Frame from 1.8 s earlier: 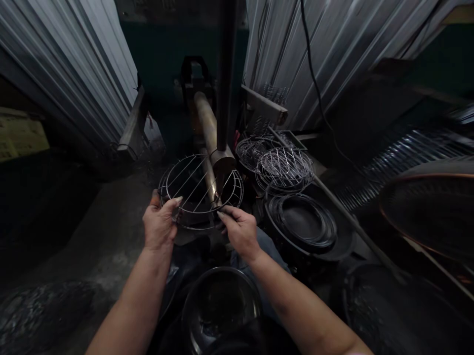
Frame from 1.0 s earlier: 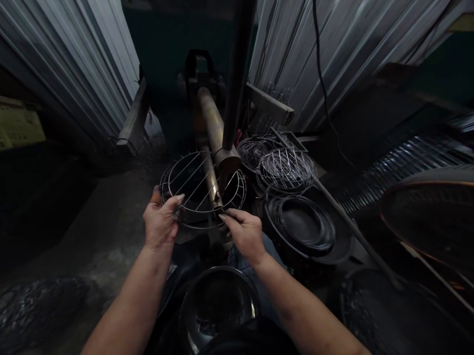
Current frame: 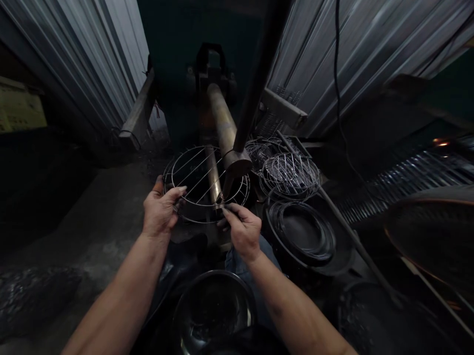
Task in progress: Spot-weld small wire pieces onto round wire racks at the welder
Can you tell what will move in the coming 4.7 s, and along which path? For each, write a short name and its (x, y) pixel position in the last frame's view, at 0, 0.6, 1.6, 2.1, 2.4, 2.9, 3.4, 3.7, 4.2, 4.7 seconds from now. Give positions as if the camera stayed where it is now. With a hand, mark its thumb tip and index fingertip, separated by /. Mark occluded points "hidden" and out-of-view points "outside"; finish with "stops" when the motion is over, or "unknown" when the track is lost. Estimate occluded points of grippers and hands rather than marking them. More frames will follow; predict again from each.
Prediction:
round wire rack: (206, 183) (207, 184) (213, 183) (201, 192) (206, 191) (207, 186) (208, 184) (207, 183) (207, 185) (210, 182)
small wire piece: hidden hidden hidden hidden (218, 214) (222, 211) (222, 205) (221, 203) (221, 209) hidden
left hand: (186, 187)/(173, 178) (187, 185)/(172, 177) (180, 177)/(176, 177) (177, 199)/(162, 193) (185, 199)/(171, 196) (191, 197)/(173, 190) (191, 191)/(174, 189) (190, 190)/(173, 190) (191, 188)/(173, 187) (187, 183)/(174, 180)
right hand: (223, 208)/(221, 207) (224, 205)/(221, 205) (207, 315)/(202, 312) (215, 279)/(207, 277) (221, 219)/(214, 221) (224, 213)/(221, 213) (224, 207)/(221, 207) (223, 205)/(220, 204) (223, 213)/(222, 210) (220, 251)/(214, 249)

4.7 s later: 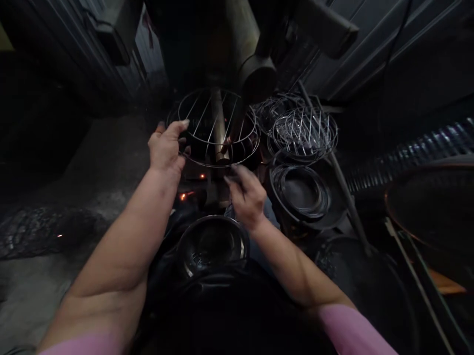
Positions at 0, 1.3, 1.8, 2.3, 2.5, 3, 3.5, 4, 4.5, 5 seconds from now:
small wire piece: hidden hidden hidden hidden (234, 160) (225, 157) (225, 155) stops
right hand: (220, 196)/(214, 195) (265, 222)/(265, 225) (281, 216)/(278, 222) (267, 205)/(259, 203) (239, 166)/(232, 168) (227, 158)/(224, 157) (228, 157)/(225, 157) (230, 152)/(225, 155) (227, 157)/(225, 156) (230, 164)/(227, 160)

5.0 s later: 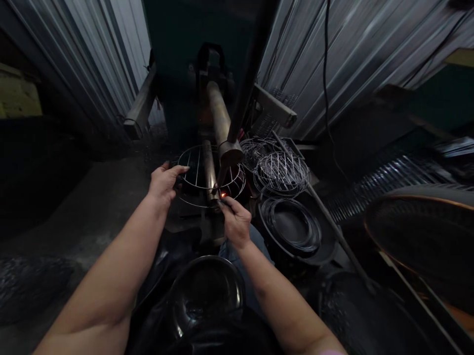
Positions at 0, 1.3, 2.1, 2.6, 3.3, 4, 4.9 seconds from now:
round wire rack: (207, 176) (197, 181) (202, 181) (203, 177) (203, 176) (202, 178) (207, 181)
small wire piece: hidden hidden (218, 205) (218, 199) (218, 195) hidden hidden
left hand: (187, 170)/(173, 164) (180, 186)/(165, 187) (188, 189)/(172, 188) (190, 185)/(175, 183) (190, 179)/(177, 181) (183, 173)/(169, 171) (191, 187)/(174, 185)
right hand: (220, 206)/(218, 202) (214, 300)/(205, 300) (225, 208)/(216, 208) (219, 202)/(215, 202) (218, 194)/(216, 197) (216, 229)/(209, 226) (211, 270)/(208, 266)

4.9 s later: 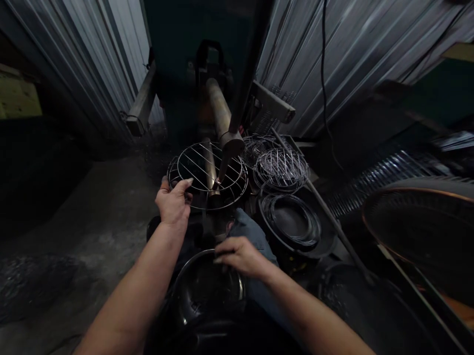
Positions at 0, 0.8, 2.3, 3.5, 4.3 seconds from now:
round wire rack: (207, 175) (204, 169) (206, 168) (207, 171) (197, 175)
left hand: (192, 180)/(175, 179) (192, 176)/(177, 174) (192, 174)/(179, 175) (187, 166)/(175, 168) (178, 178)/(166, 176)
right hand: (213, 260)/(210, 257) (221, 193)/(218, 191) (220, 186)/(219, 189) (223, 209)/(221, 202) (224, 291)/(221, 292)

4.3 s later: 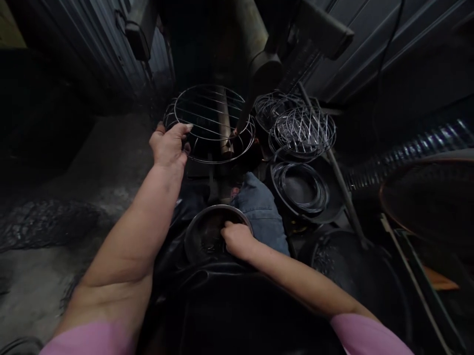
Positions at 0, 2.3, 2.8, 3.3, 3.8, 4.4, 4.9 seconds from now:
round wire rack: (210, 123) hidden (219, 123) (219, 119) stops
small wire piece: hidden hidden (234, 162) (230, 153) (230, 153) (232, 143) hidden
right hand: (228, 238)/(226, 239) (271, 217)/(272, 219) (239, 169)/(233, 172) (231, 153)/(229, 154) (232, 154)/(230, 156) (233, 143)/(232, 145) (243, 149)/(242, 147)

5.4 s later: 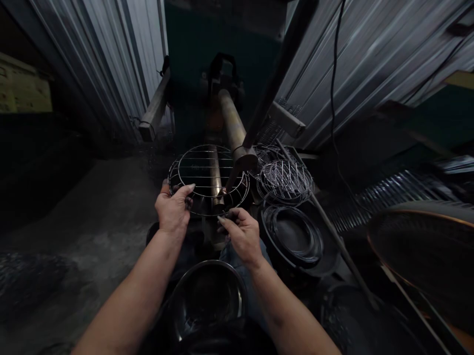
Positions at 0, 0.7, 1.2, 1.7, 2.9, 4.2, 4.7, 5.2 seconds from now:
round wire rack: (209, 179) (207, 180) (211, 180) (214, 180) (212, 177) (213, 180) (216, 201) (215, 196)
left hand: (195, 184)/(179, 181) (196, 184)/(180, 182) (201, 186)/(183, 185) (202, 185)/(187, 182) (201, 181)/(186, 178) (201, 182)/(183, 181) (191, 211)/(183, 212) (199, 211)/(185, 195)
right hand: (220, 217)/(225, 219) (223, 233)/(218, 238) (250, 256)/(243, 261) (227, 206)/(222, 201) (226, 199)/(224, 199) (225, 204)/(221, 203) (235, 303)/(229, 297) (246, 206)/(248, 201)

